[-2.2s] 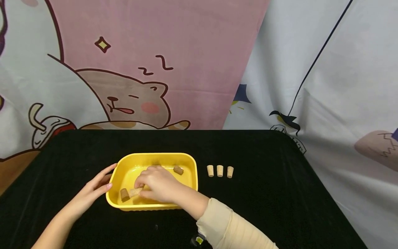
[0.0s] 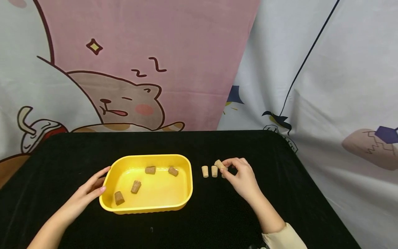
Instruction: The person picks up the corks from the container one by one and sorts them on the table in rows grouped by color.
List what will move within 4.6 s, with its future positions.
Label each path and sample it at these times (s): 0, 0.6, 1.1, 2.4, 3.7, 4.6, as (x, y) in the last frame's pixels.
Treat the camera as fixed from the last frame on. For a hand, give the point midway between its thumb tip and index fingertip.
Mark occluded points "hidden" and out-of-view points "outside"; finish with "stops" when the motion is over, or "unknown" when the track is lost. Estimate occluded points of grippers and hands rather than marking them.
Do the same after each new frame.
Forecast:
light tan cork: (220, 166) (233, 167) (235, 170) stops
right hand: (226, 168) (239, 169) (241, 171) (241, 170) (162, 175) (137, 185)

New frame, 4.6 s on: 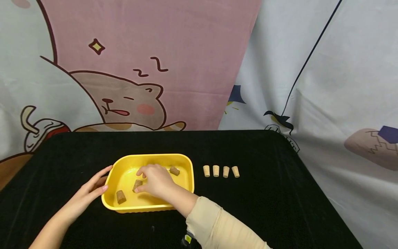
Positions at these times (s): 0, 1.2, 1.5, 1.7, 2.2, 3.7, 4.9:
dark brown cork: (137, 185) (138, 182) (140, 180) (142, 179) (158, 177) (209, 187) (210, 190)
right hand: (138, 184) (139, 185) (141, 183) (144, 181) (159, 178) (213, 188) (214, 186)

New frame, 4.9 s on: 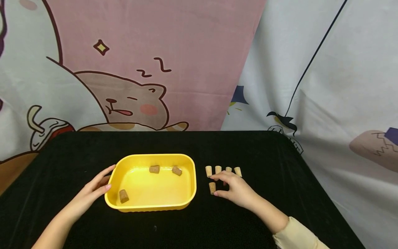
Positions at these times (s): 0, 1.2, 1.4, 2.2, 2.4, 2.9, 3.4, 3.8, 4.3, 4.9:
dark brown cork: (177, 171) (177, 171) (177, 171) (176, 170) (176, 170) (174, 169) (174, 165) (178, 165) (193, 172) (211, 178)
right hand: (216, 187) (179, 171) (178, 171) (177, 172) (177, 171) (176, 171) (175, 169) (179, 167) (194, 174) (213, 180)

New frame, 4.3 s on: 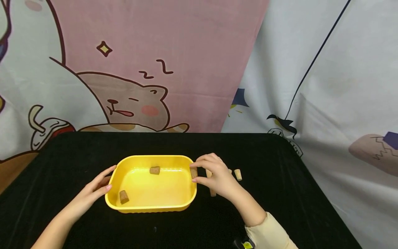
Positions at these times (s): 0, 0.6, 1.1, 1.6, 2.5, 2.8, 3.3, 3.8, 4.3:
dark brown cork: (194, 173) (211, 180) (218, 184) (221, 187) stops
right hand: (195, 175) (213, 181) (221, 185) (225, 189) (225, 187) (219, 182) (184, 179) (148, 188) (134, 191)

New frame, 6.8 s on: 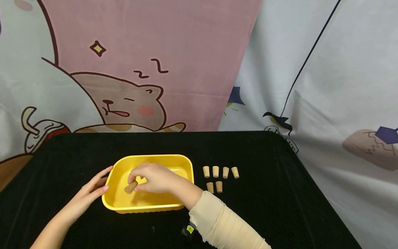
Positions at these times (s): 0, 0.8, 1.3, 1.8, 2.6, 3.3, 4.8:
dark brown cork: (131, 187) (153, 179) (177, 175) (199, 176) (224, 181) (229, 184) (228, 185)
right hand: (135, 188) (158, 181) (182, 179) (203, 180) (229, 185) (233, 188) (233, 187)

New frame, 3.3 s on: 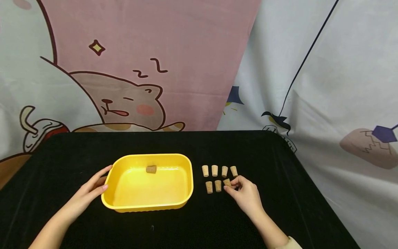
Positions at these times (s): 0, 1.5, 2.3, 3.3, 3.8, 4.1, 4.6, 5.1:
right hand: (232, 187) (232, 186) (204, 172) (162, 168) (156, 168) (156, 169) (155, 170) (155, 172)

